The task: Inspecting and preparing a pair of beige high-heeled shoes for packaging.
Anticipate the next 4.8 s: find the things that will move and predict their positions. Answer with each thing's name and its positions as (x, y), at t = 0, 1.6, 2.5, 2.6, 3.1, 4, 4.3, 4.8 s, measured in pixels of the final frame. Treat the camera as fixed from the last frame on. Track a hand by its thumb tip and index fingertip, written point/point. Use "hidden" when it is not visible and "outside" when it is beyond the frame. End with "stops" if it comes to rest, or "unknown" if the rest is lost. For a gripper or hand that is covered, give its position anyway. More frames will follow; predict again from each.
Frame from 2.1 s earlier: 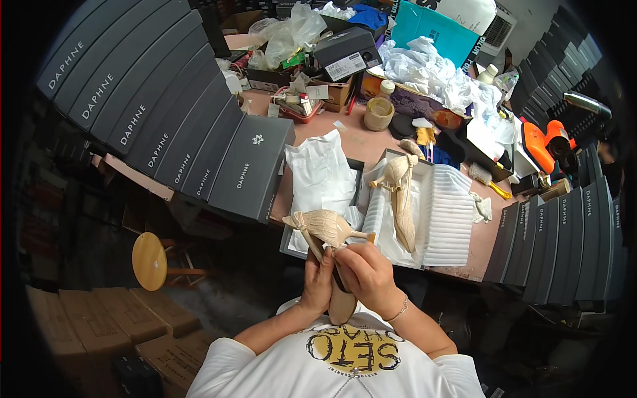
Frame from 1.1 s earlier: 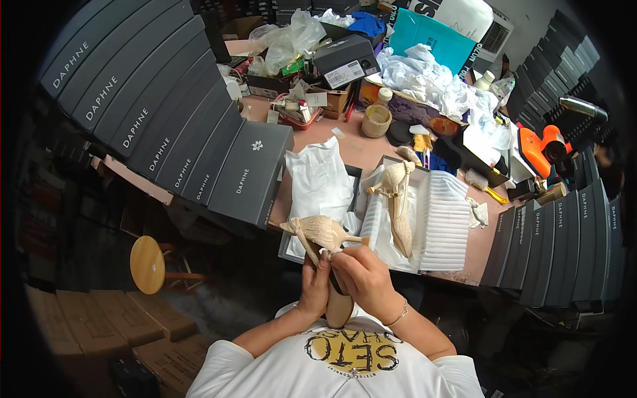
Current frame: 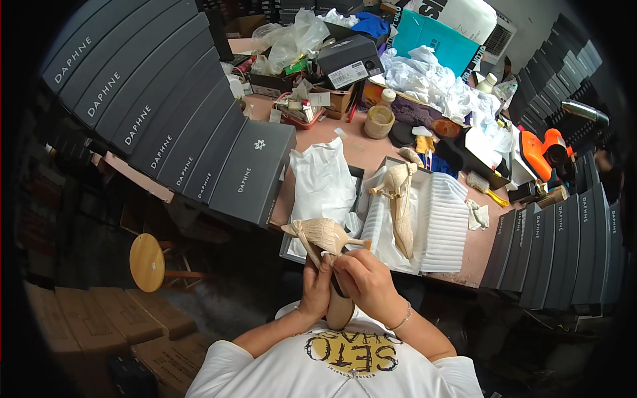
small white wiping cloth: (329, 256) (333, 258) (338, 263) (348, 267) (331, 278) (325, 259) (330, 264) (335, 259)
left hand: (325, 256)/(329, 241) (324, 254)/(329, 240) (322, 253)/(331, 243) (324, 252)/(337, 245) (324, 253)/(336, 255) (312, 258)/(326, 249) (313, 259)/(324, 249) (314, 255)/(326, 244)
right hand: (340, 270)/(339, 263) (339, 270)/(339, 262) (341, 275)/(340, 267) (350, 281)/(350, 273) (336, 289)/(336, 281) (330, 273)/(329, 264) (332, 276)/(330, 268) (337, 271)/(338, 264)

